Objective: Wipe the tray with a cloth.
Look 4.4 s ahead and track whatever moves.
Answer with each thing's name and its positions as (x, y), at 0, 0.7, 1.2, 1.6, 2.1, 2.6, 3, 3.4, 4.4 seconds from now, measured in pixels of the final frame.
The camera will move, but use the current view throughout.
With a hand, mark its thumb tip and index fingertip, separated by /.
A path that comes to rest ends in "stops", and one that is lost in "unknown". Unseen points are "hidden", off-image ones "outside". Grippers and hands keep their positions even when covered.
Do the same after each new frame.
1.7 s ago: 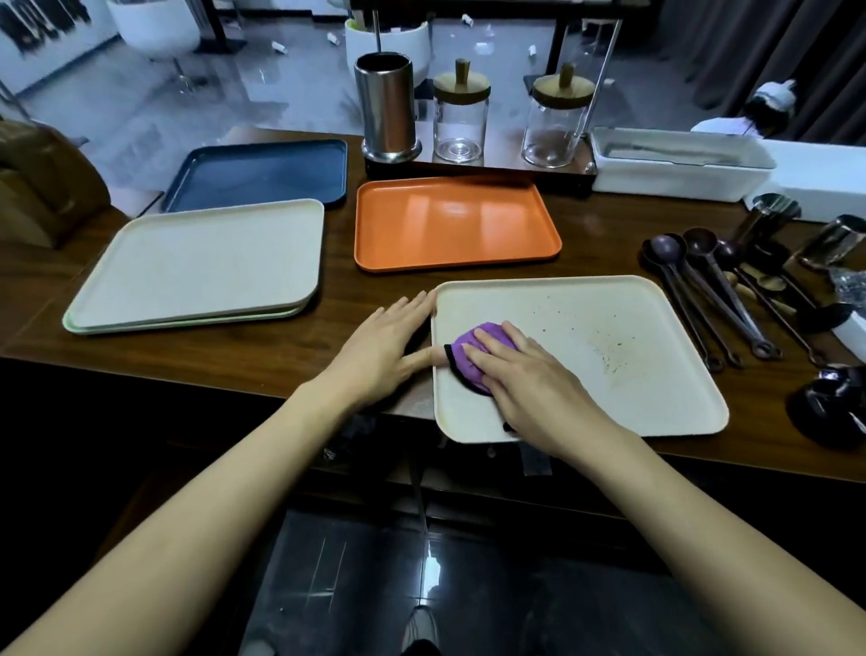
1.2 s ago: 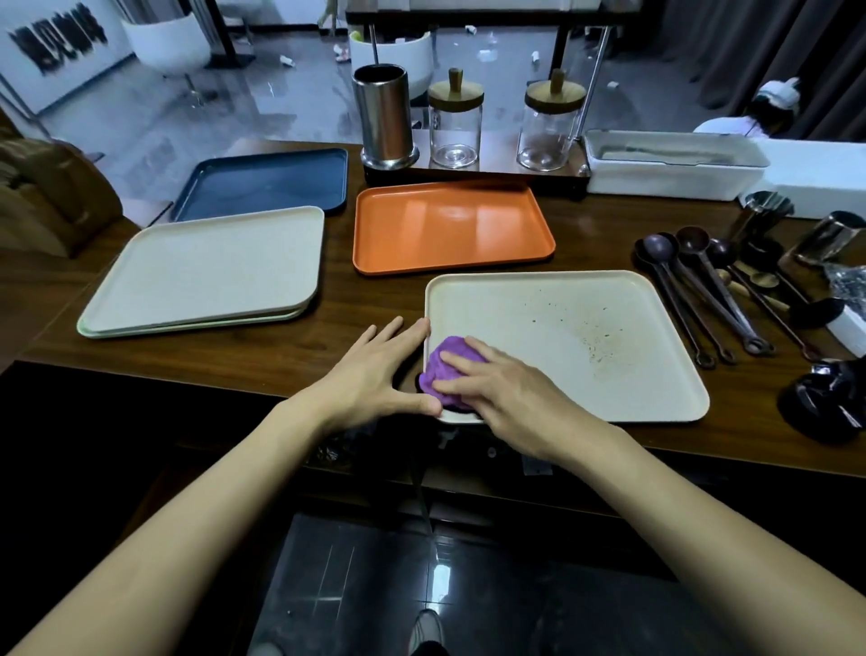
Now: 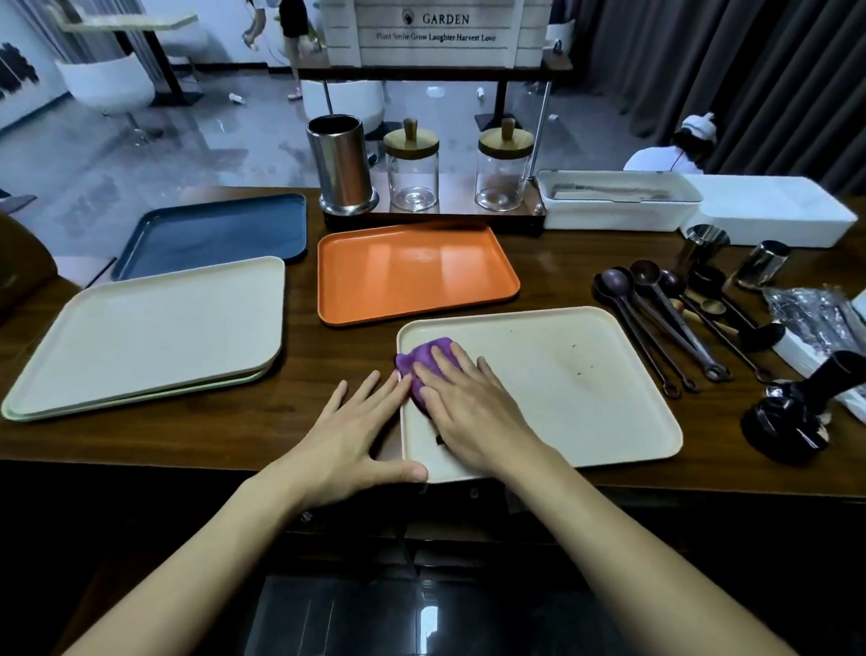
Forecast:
purple cloth: (428, 367) (560, 330) (490, 328) (576, 319) (590, 374) (583, 325) (612, 388) (541, 393) (563, 441)
cream tray: (536, 387) (527, 391) (526, 391) (524, 399) (512, 396) (508, 397) (518, 395) (520, 395) (558, 390)
left hand: (428, 471)/(409, 372) (462, 406)/(429, 328) (461, 407)/(428, 328) (465, 405)/(436, 324) (531, 412)/(518, 330) (526, 415)/(516, 333) (531, 413)/(517, 333) (514, 402)/(507, 336) (472, 462)/(412, 380)
right hand: (427, 384)/(417, 353) (557, 347)/(551, 310) (496, 363)/(487, 309) (575, 347)/(573, 302) (590, 401)/(592, 352) (579, 339)/(583, 310) (602, 402)/(610, 373) (544, 420)/(539, 378) (591, 481)/(537, 456)

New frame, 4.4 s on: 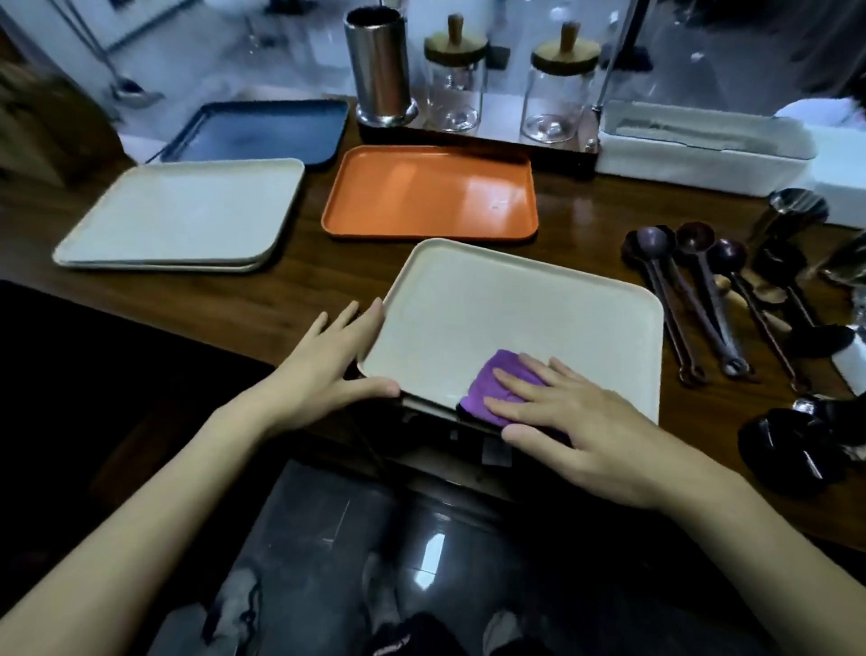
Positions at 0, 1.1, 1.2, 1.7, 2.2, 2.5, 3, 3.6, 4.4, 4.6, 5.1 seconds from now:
purple cloth: (498, 388) (568, 317) (579, 296) (431, 318) (567, 340) (585, 341) (496, 341) (551, 347) (508, 285) (546, 301) (560, 283)
cream tray: (517, 338) (513, 344) (520, 346) (551, 347) (542, 348) (531, 346) (494, 338) (467, 339) (525, 387) (530, 392) (505, 405)
left hand: (404, 387)/(384, 300) (403, 375)/(381, 305) (403, 375)/(381, 304) (399, 375)/(378, 303) (397, 385)/(374, 330) (396, 388)/(373, 325) (394, 387)/(368, 309) (433, 356)/(394, 287) (476, 335)/(481, 283) (476, 340)/(478, 283) (478, 345)/(481, 285)
right hand: (506, 433)/(473, 399) (555, 341)/(552, 301) (557, 317)/(551, 292) (385, 344)/(396, 295) (547, 360)/(542, 314) (554, 358)/(565, 313) (504, 375)/(492, 325) (566, 393)/(578, 326) (481, 294)/(494, 248) (526, 303)/(543, 257) (584, 264)/(578, 234)

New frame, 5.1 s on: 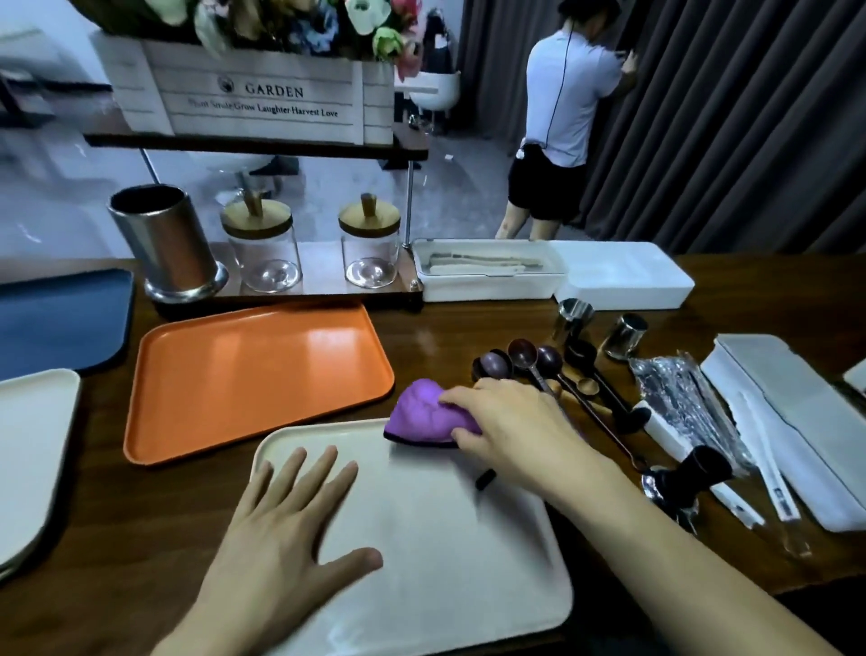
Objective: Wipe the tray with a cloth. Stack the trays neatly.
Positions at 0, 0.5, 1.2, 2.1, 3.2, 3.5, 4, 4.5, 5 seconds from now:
purple cloth: (428, 415) (433, 314) (415, 349) (434, 346) stops
cream tray: (409, 538) (404, 523) (405, 514) (440, 464) stops
dark blue tray: (57, 322) (57, 322) (57, 322) (57, 322) (57, 322) (57, 322) outside outside (16, 307)
left hand: (381, 554)/(358, 465) (387, 549)/(363, 451) (372, 550)/(348, 455) outside outside outside outside outside outside
right hand: (457, 428)/(440, 394) (457, 322)/(436, 298) (424, 366)/(422, 346) (109, 512)/(120, 453) outside/(38, 352) outside/(30, 350) (25, 354)/(96, 309) (19, 375)/(99, 324) (25, 354)/(117, 287)

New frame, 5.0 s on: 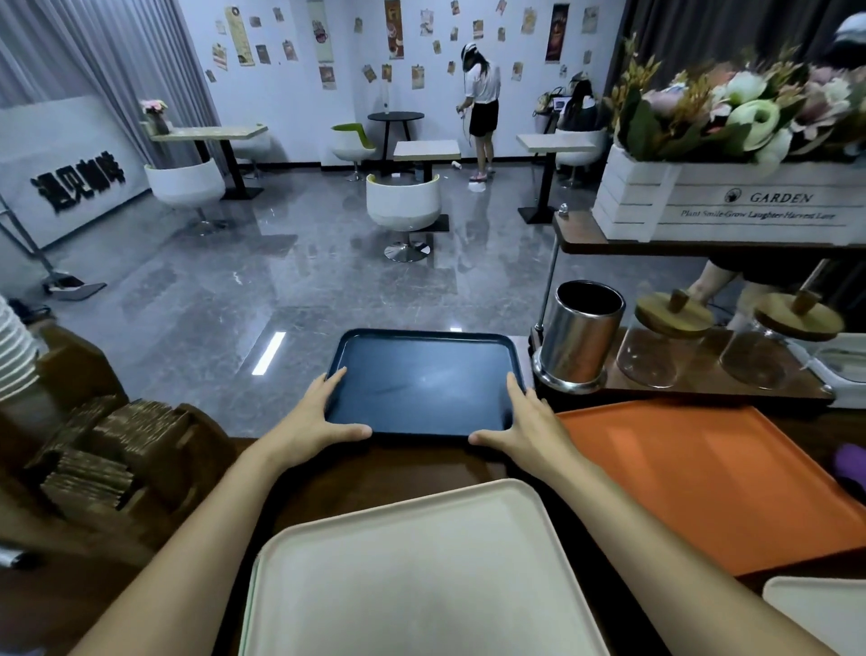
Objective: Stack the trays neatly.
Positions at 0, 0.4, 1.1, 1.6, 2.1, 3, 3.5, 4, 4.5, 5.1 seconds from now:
cream tray: (419, 595) (419, 595) (419, 595) (440, 652) outside (420, 404) (417, 373) (422, 376) (421, 382) (438, 399)
left hand: (373, 434)/(346, 367) (374, 432)/(351, 369) (358, 478)/(330, 412) outside outside (359, 466)/(327, 403) (365, 424)/(345, 377) (371, 426)/(348, 381) (366, 433)/(335, 376) (317, 639)/(279, 553)
right hand: (467, 437)/(515, 373) (466, 434)/(507, 372) (501, 492)/(512, 425) outside/(571, 563) outside/(581, 565) (486, 470)/(505, 396) (467, 427)/(513, 362) (477, 433)/(515, 367) (481, 433)/(515, 372) (517, 655)/(519, 525)

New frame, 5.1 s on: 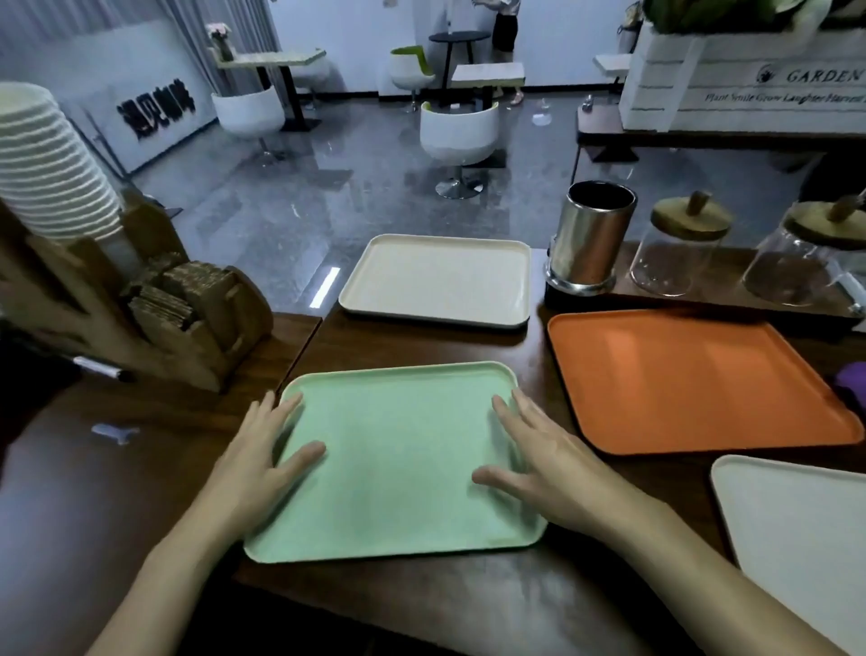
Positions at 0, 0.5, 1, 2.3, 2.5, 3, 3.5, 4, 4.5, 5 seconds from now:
light green tray: (398, 457) (397, 444) (407, 415) (441, 276) stops
orange tray: (693, 379) (693, 379) (693, 379) (693, 379) (693, 379) (693, 379) (693, 379) (693, 379) (695, 388) (667, 414)
left hand: (322, 440)/(300, 386) (321, 570)/(277, 459) (327, 517)/(281, 423) (379, 299)/(362, 260) (378, 304)/(361, 267) (381, 304)/(354, 258) (445, 319)/(418, 264) (632, 435)/(597, 365) (609, 439)/(579, 397) (595, 484)/(548, 434)
right hand: (474, 468)/(495, 384) (482, 553)/(517, 426) (483, 502)/(522, 392) (473, 315)/(522, 264) (471, 317)/(523, 267) (484, 323)/(531, 276) (536, 342)/(562, 296) (790, 439)/(786, 392) (838, 445)/(822, 404) (815, 482)/(802, 413)

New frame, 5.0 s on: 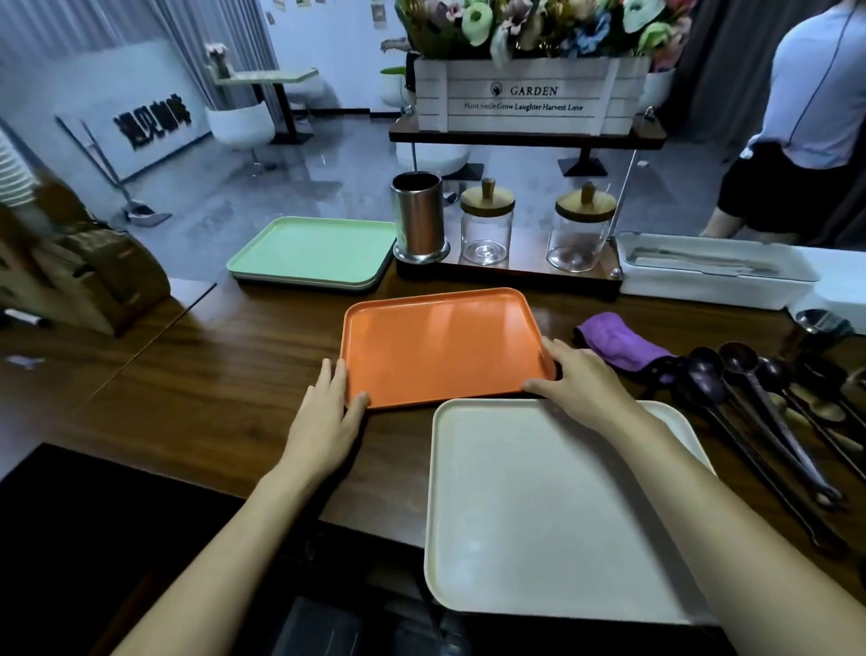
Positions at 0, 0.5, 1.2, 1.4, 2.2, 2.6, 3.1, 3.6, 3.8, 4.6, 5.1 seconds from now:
orange tray: (444, 346) (444, 346) (443, 345) (442, 344) (360, 341) (283, 306) (292, 245) (307, 240) (307, 245) stops
left hand: (364, 389)/(344, 357) (392, 403)/(346, 348) (389, 398)/(344, 346) (389, 401)/(345, 354) (292, 413)/(258, 363) (207, 359)/(194, 319) (227, 271)/(227, 240) (248, 262)/(251, 233) (248, 266)/(250, 235) (246, 266)/(246, 232) (260, 280)/(247, 233)
right hand: (523, 387)/(537, 343) (518, 393)/(539, 333) (507, 389)/(533, 325) (505, 390)/(529, 324) (427, 378)/(452, 328) (334, 337)/(372, 297) (313, 275)/(358, 252) (323, 265)/(376, 236) (322, 272)/(374, 243) (319, 274)/(369, 250) (327, 276)/(374, 250)

